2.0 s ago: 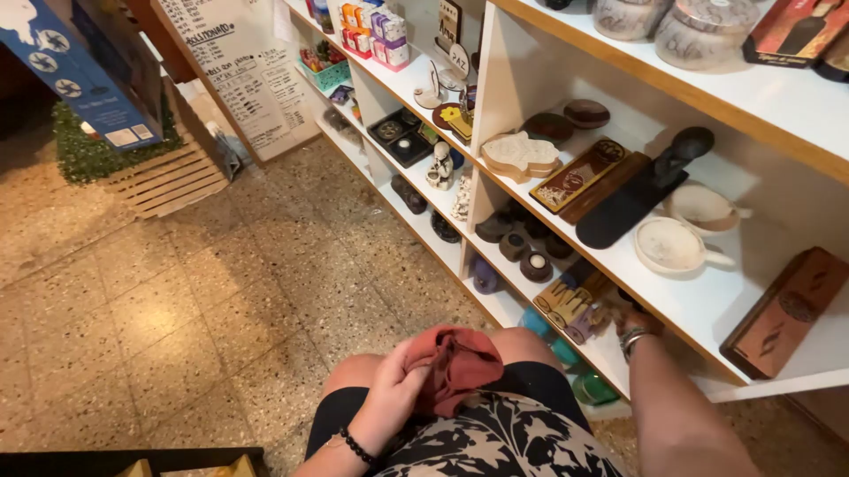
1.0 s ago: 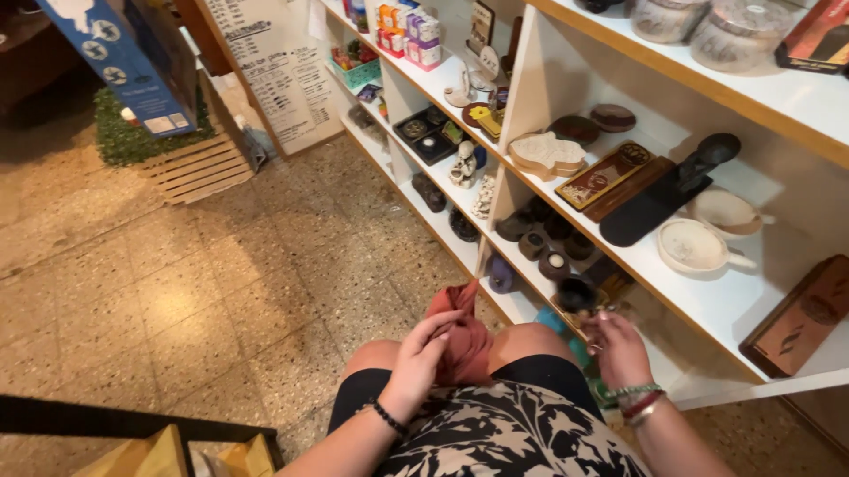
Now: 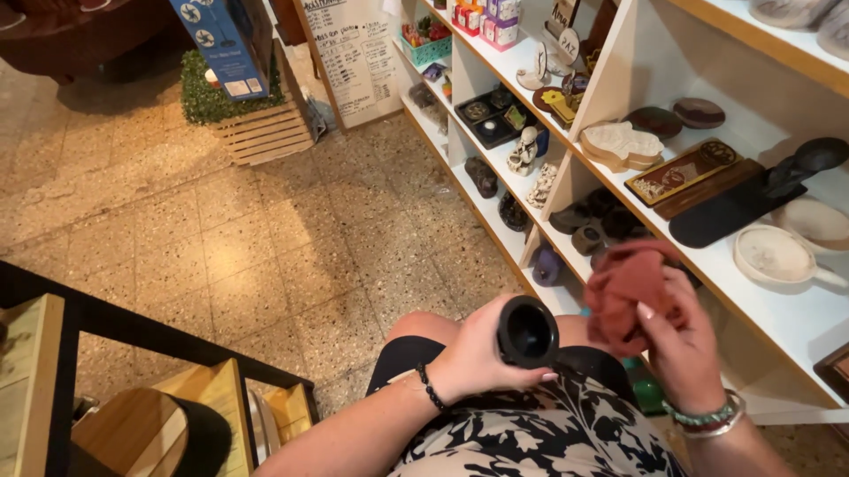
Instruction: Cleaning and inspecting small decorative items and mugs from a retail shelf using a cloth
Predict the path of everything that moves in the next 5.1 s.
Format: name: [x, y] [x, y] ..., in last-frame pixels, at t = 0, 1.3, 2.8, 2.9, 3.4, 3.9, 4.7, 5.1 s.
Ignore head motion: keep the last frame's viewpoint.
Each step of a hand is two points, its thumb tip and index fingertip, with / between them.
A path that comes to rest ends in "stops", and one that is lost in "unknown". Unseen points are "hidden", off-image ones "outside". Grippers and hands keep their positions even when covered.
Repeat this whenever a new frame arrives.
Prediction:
rust-red cloth: [629, 294] [530, 353] [524, 404] [523, 401] [518, 357] [508, 395] [522, 386] [527, 355]
small black mug with loop handle: [527, 331] [509, 328] [522, 330] [526, 329] [503, 324] [519, 336] [519, 347] [516, 331]
left hand: [553, 378]/[539, 312] [511, 404]/[543, 329] [509, 357]/[526, 284] [507, 338]/[532, 289] [496, 288]/[513, 305] [503, 329]/[519, 320] [507, 343]/[525, 321] [511, 307]/[529, 314]
right hand: [633, 313]/[621, 294] [579, 386]/[531, 369] [527, 378]/[516, 347] [525, 373]/[526, 353] [510, 369]/[507, 334] [518, 382]/[501, 351] [527, 384]/[513, 354] [527, 370]/[519, 369]

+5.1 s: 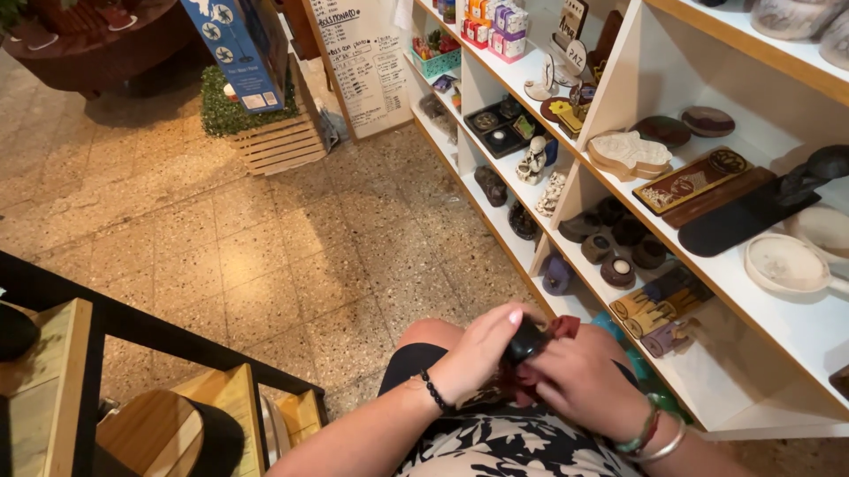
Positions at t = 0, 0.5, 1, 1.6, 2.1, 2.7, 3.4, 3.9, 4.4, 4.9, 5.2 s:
rust-red cloth: [537, 364] [536, 335] [518, 370] [547, 364] [561, 361] [555, 358] [566, 311] [550, 295] [557, 381] [554, 355] [561, 296]
small black mug with loop handle: [525, 341] [511, 328] [492, 299] [510, 309] [513, 346] [524, 366] [501, 321] [502, 319] [517, 353] [513, 346] [524, 330]
left hand: [521, 316]/[539, 323] [498, 292]/[523, 315] [464, 278]/[500, 283] [502, 325]/[501, 289] [532, 370]/[529, 329] [531, 353]/[537, 335] [535, 337]/[508, 301] [518, 333]/[507, 303] [521, 349]/[514, 316] [520, 349]/[515, 314] [533, 339]/[522, 306]
right hand: [537, 380]/[529, 378] [521, 377]/[513, 335] [537, 376]/[524, 354] [549, 343]/[548, 325] [563, 355]/[554, 346] [558, 343]/[545, 328] [554, 342]/[560, 317] [554, 330]/[547, 300] [579, 364]/[547, 309] [571, 356]/[554, 313] [558, 331]/[560, 307]

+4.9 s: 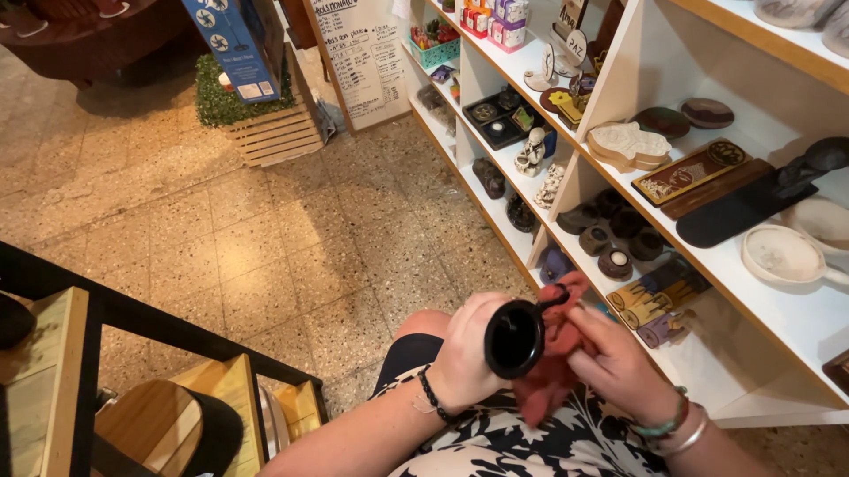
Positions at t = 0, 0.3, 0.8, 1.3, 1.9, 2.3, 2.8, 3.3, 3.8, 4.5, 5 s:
rust-red cloth: [554, 347] [561, 289] [536, 351] [519, 387] [566, 350] [616, 313] [565, 356] [580, 350] [581, 357] [585, 353] [601, 305]
small black mug with loop handle: [515, 338] [525, 322] [539, 283] [519, 316] [509, 324] [506, 338] [523, 382] [539, 347] [527, 372] [535, 361] [525, 340]
left hand: [522, 341]/[517, 306] [534, 331]/[523, 298] [530, 326]/[498, 281] [516, 315]/[531, 287] [509, 325]/[516, 303] [484, 288]/[540, 328] [533, 328]/[544, 361] [558, 381]/[561, 315] [528, 340]/[565, 372] [535, 321]/[575, 363] [515, 302]/[551, 341]
right hand: [571, 348]/[555, 306] [558, 323]/[561, 299] [551, 340]/[554, 339] [538, 384]/[535, 356] [590, 355]/[576, 333] [642, 322]/[652, 280] [560, 352]/[542, 329] [577, 324]/[573, 300] [583, 354]/[556, 311] [582, 328]/[570, 311] [606, 307]/[625, 290]

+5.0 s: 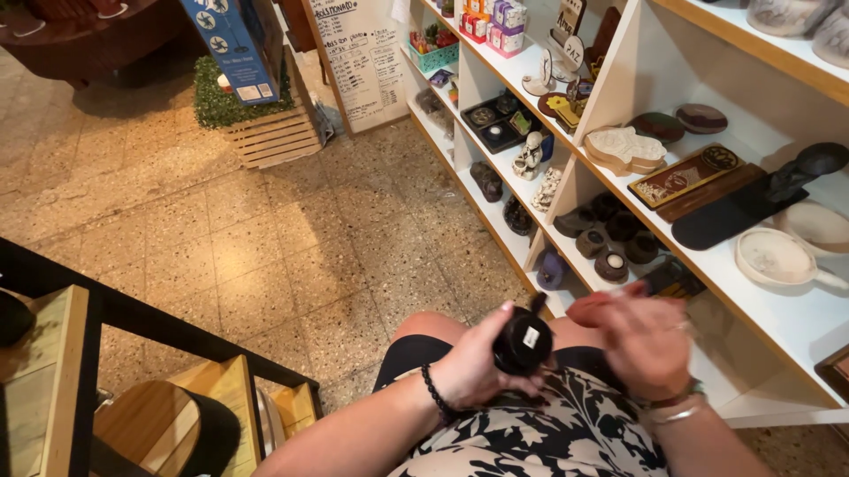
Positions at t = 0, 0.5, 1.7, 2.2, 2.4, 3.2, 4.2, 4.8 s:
rust-red cloth: [597, 307] [527, 333] hidden [530, 342] [526, 332] [560, 390] outside [812, 422]
small black mug with loop handle: [523, 342] [512, 324] [533, 355] [519, 362] [528, 373] [535, 328] [811, 317] [824, 315]
left hand: [512, 304]/[548, 342] [511, 337]/[521, 300] [556, 394]/[552, 312] [537, 363]/[539, 321] [543, 373]/[539, 324] [544, 353]/[531, 303] [531, 344]/[536, 329] [533, 347]/[535, 333]
right hand: [602, 309]/[620, 293] [519, 368]/[524, 309] [552, 390]/[550, 325] [550, 371]/[531, 339] [535, 354]/[516, 319] [546, 373]/[539, 344] [778, 338]/[831, 323] [722, 342]/[793, 311]

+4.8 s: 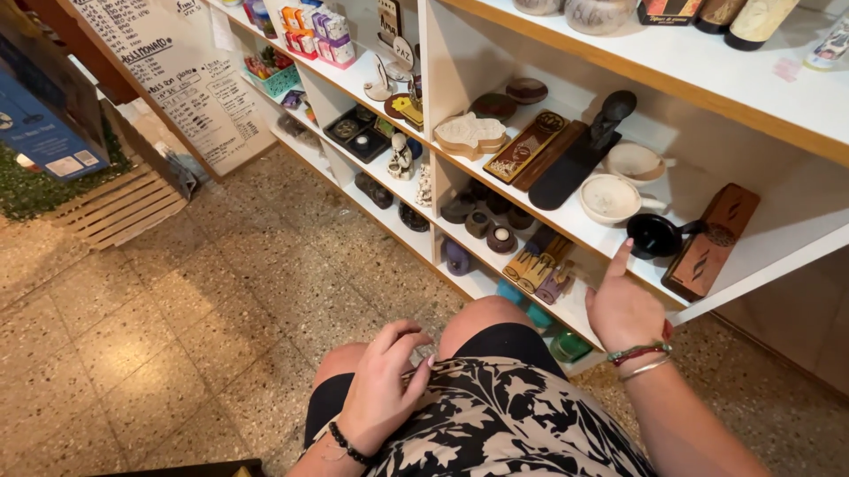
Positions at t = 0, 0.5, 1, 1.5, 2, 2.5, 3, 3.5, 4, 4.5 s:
rust-red cloth: [666, 330] [578, 363] [568, 328] [555, 305] [579, 330] [554, 380] [537, 404] [537, 353] [558, 301] [567, 278]
purple incense holder with wire prongs: [554, 284] [554, 284] [554, 284] [548, 282] [556, 288] [462, 336] [430, 357] [406, 340] stops
palo santo wooden stick: [564, 274] [564, 274] [564, 274] [566, 269] [575, 272] [496, 307] [482, 336] [518, 261] [576, 238] [604, 232]
left hand: [430, 357]/[429, 342] [431, 354]/[430, 344] [429, 350]/[429, 344] [430, 343]/[430, 342] [432, 348]/[431, 346] [444, 368]/[450, 325] [442, 374]/[438, 339] [426, 350]/[417, 325] [423, 344]/[417, 324] [419, 341]/[421, 324]
right hand: [587, 286]/[629, 241] [549, 324]/[548, 331] [562, 291]/[559, 310] [560, 270]/[548, 287] [567, 290]/[561, 299] [521, 341]/[501, 343] [491, 369]/[471, 364] [522, 295]/[506, 295] [566, 254]/[552, 262] [586, 237]/[570, 242]

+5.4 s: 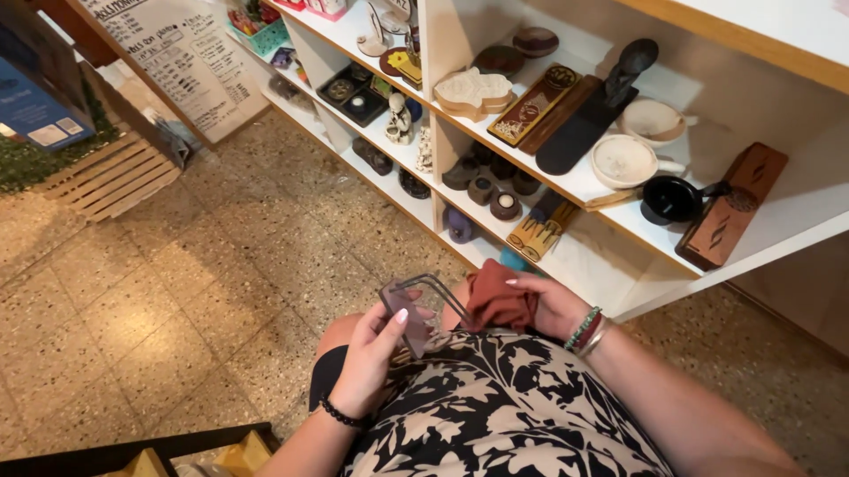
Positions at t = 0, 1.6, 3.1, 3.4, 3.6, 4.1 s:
rust-red cloth: [499, 298] [591, 247] [601, 241] hidden hidden hidden
purple incense holder with wire prongs: [407, 319] [393, 291] [393, 289] [399, 280] [400, 271] [395, 278]
left hand: [405, 311]/[421, 305] [385, 279]/[401, 276] [386, 275]/[400, 274] [394, 267]/[406, 270] [394, 257]/[406, 264] [388, 266]/[401, 267]
right hand: [508, 280]/[493, 275] [600, 231]/[611, 247] [567, 244]/[568, 244] [617, 236]/[615, 223] [619, 240]/[624, 226] [615, 244]/[632, 247]

